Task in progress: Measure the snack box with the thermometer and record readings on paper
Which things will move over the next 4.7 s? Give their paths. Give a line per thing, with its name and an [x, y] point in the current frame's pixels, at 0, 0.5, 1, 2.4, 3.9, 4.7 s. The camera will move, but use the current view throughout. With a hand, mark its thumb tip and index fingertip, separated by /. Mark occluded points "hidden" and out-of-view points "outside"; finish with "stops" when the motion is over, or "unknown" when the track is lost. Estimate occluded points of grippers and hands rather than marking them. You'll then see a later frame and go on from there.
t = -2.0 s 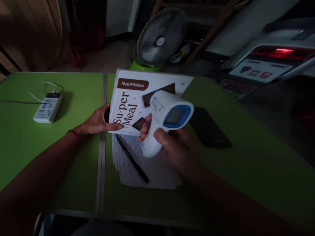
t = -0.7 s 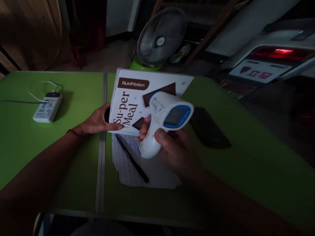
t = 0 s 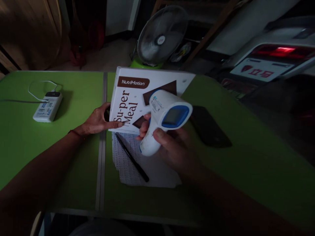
white Super Meal snack box: [144, 100] [137, 91] stops
white and blue infrared thermometer: [161, 119] [152, 128] [154, 130] [156, 132] stops
black pen: [132, 158] [132, 158] [132, 158] [155, 145] [152, 144] [155, 143]
left hand: [124, 126]/[118, 109] [119, 118]/[112, 99] unknown
right hand: [147, 130]/[144, 123] [157, 136]/[148, 125] [158, 137]/[151, 128] [130, 141]/[130, 141] [130, 140]/[131, 142] [132, 139]/[133, 142]

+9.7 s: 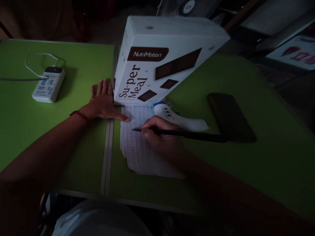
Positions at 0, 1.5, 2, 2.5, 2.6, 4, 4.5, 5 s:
white Super Meal snack box: [161, 60] [161, 60] [158, 63] [165, 68] [166, 70] [167, 74] [167, 74] [159, 59]
white and blue infrared thermometer: [176, 119] [176, 119] [168, 117] [223, 92] [209, 98] [196, 100] [197, 100] [169, 113]
black pen: [178, 134] [146, 145] [143, 149] stops
left hand: [135, 122]/[114, 82] [136, 110]/[114, 79] [135, 98]/[124, 76] [140, 101]/[131, 83] [140, 102]/[131, 85] [139, 105]/[130, 87] [139, 107]/[131, 87] [133, 94]/[124, 71]
right hand: [142, 130]/[145, 134] [140, 130]/[129, 130] [172, 126]/[169, 116] [184, 114]/[178, 108] [170, 115]/[170, 114] [164, 111]/[159, 118] [170, 112]/[165, 115] [169, 122]/[163, 112]

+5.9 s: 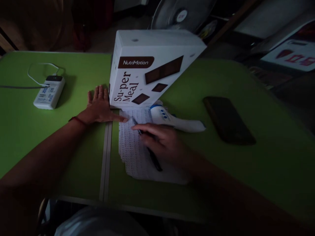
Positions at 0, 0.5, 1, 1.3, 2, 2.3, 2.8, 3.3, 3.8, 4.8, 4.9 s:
black pen: [147, 145] [170, 134] [168, 132] [165, 133] [168, 133] [168, 133] [169, 133] [167, 135] stops
right hand: [143, 135]/[131, 131] [148, 121]/[137, 123] [139, 129]/[135, 128] [138, 129]/[133, 129] [139, 129]/[136, 130] [138, 129]/[135, 130] [140, 129]/[137, 130] [137, 130]/[134, 131] stops

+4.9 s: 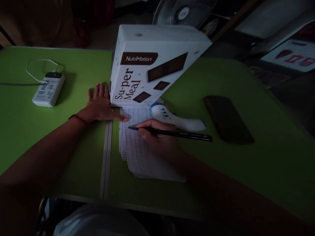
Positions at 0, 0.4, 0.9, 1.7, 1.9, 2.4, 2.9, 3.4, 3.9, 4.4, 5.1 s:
black pen: [169, 133] [171, 132] [171, 133] [177, 128] [176, 129] [175, 129] [173, 130] [176, 128] stops
right hand: [139, 130]/[136, 131] [140, 129]/[137, 131] [141, 129]/[139, 131] [147, 124]/[144, 126] [145, 124]/[143, 126] [144, 125]/[142, 126] [142, 125]/[141, 127] [145, 124]/[143, 126] stops

